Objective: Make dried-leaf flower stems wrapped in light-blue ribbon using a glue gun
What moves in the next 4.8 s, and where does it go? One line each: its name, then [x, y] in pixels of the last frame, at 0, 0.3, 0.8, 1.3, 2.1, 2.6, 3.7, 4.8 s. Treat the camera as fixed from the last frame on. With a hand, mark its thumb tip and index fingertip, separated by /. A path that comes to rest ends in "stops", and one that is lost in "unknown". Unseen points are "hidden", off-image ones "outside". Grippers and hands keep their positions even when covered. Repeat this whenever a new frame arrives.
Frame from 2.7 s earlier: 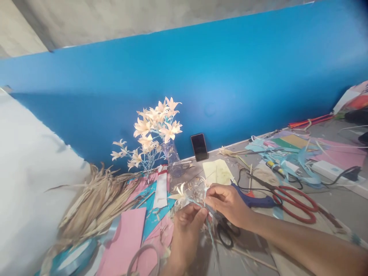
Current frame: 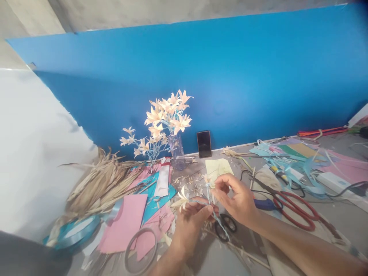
two-flower sprig with blue-wrapped stem: [209, 205] [212, 208] [206, 202] [208, 204] [197, 194] [192, 192] [188, 182] [195, 179]
left hand: [213, 206]/[216, 212] [217, 210]/[218, 214] [210, 203]/[210, 205] [210, 203]/[212, 207] [200, 196]/[203, 200] [193, 193]/[195, 196] [190, 185]/[193, 189] [201, 177]/[201, 186]
right hand: [214, 189]/[216, 189] [215, 189]/[214, 196] [212, 189]/[210, 195] [208, 186]/[215, 197] [204, 195]/[207, 202] [213, 196]/[213, 193] [199, 176]/[192, 177] [204, 203]/[206, 208]

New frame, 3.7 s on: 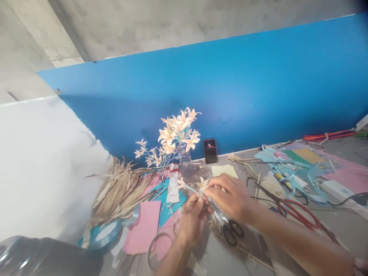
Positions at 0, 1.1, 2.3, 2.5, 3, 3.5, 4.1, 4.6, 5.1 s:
two-flower sprig with blue-wrapped stem: [201, 195] [205, 190] [207, 189] [203, 184] [195, 192] [203, 197] [210, 200] [211, 200] [212, 202]
small black-handled scissors: [228, 227] [228, 227] [228, 227] [228, 221] [229, 222] [233, 224] [232, 216] [231, 214] [231, 219]
left hand: [203, 197]/[205, 201] [212, 190]/[212, 197] [210, 192]/[208, 191] [207, 190]/[205, 189] [199, 197]/[200, 195] [207, 203]/[208, 203] [214, 207]/[216, 207] [216, 207]/[218, 209] [217, 208]/[219, 211]
right hand: [211, 192]/[205, 193] [214, 211]/[216, 215] [260, 202]/[261, 209] [235, 225]/[239, 226] [238, 232]/[239, 232] [237, 248]/[239, 244] [230, 232]/[231, 233] [235, 225]/[230, 233] [229, 239]/[239, 236]

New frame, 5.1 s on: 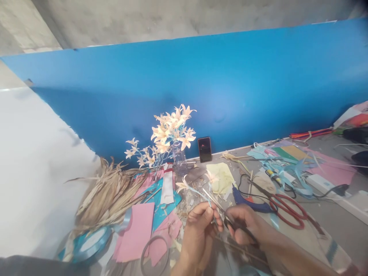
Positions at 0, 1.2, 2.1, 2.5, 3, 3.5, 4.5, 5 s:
two-flower sprig with blue-wrapped stem: [209, 202] [220, 205] [218, 206] [218, 206] [216, 208] [210, 203] [216, 212] [214, 206]
small black-handled scissors: [229, 219] [232, 191] [231, 193] [232, 194] [230, 194] [233, 202] [230, 199] [246, 197]
left hand: [214, 208]/[216, 211] [227, 213]/[226, 209] [223, 213]/[224, 212] [223, 213]/[224, 213] [222, 213]/[222, 214] [217, 209]/[217, 209] [223, 218]/[222, 218] [221, 215]/[221, 215]
right hand: [228, 239]/[236, 235] [226, 189]/[236, 192] [228, 188]/[239, 198] [228, 190]/[239, 194] [230, 190]/[237, 198] [234, 198]/[238, 203] [226, 192]/[239, 201] [231, 193]/[235, 191]

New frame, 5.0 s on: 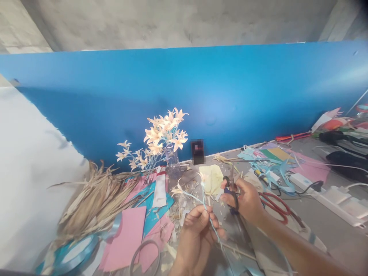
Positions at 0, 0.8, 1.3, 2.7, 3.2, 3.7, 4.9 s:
two-flower sprig with blue-wrapped stem: [204, 205] [206, 204] [207, 206] [210, 216] [197, 207] [196, 207] [193, 192]
small black-handled scissors: [231, 192] [225, 182] [227, 181] [248, 184] [223, 224] [217, 233] [214, 230]
left hand: [210, 212]/[211, 213] [211, 210]/[212, 212] [211, 211]/[214, 216] [216, 223]/[216, 225] [202, 211]/[203, 216] [201, 213]/[202, 217] [196, 194]/[194, 196]
right hand: [221, 192]/[224, 190] [211, 182]/[213, 183] [214, 179]/[216, 181] [232, 190]/[233, 187] [233, 231]/[228, 222] [222, 241]/[219, 233] [230, 165]/[229, 168]

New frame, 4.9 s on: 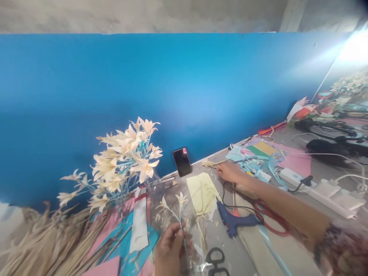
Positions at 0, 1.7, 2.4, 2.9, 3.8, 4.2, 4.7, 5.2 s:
two-flower sprig with blue-wrapped stem: [181, 223] [174, 257] [176, 237] [178, 225] [163, 251] [156, 272] [159, 261] outside
single dried-leaf flower on bare stem: [209, 164] hidden [207, 152] [205, 172] [191, 195] [183, 206] [185, 205] [180, 214]
single dried-leaf flower on bare stem: hidden [217, 189] [219, 152] [225, 173] hidden hidden hidden hidden
left hand: [184, 228]/[183, 227] [181, 257]/[180, 259] unknown
right hand: [220, 173]/[220, 176] [204, 213]/[205, 215] [219, 162]/[217, 164] [218, 178]/[213, 181] [197, 223]/[196, 225] [194, 232]/[195, 232] [195, 229]/[196, 228] [194, 245]/[194, 240]

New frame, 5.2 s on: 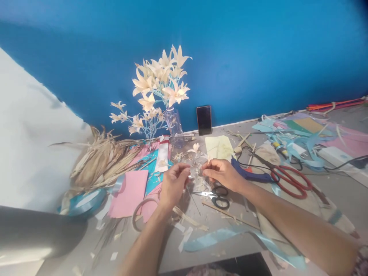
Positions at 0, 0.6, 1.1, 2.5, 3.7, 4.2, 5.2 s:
single dried-leaf flower on bare stem: [195, 149] [175, 152] [174, 152] [96, 155] [197, 180] [189, 169] [190, 175]
left hand: [189, 169]/[190, 169] [186, 166]/[186, 169] [183, 165]/[183, 165] [136, 175]/[139, 174] [196, 180]/[200, 189] [191, 178]/[195, 177] [192, 179]/[197, 184]
right hand: [203, 172]/[203, 172] [205, 163]/[204, 166] [205, 168]/[201, 164] [207, 170]/[206, 174] [199, 180]/[198, 186] [199, 185]/[198, 189] [199, 186]/[198, 191]

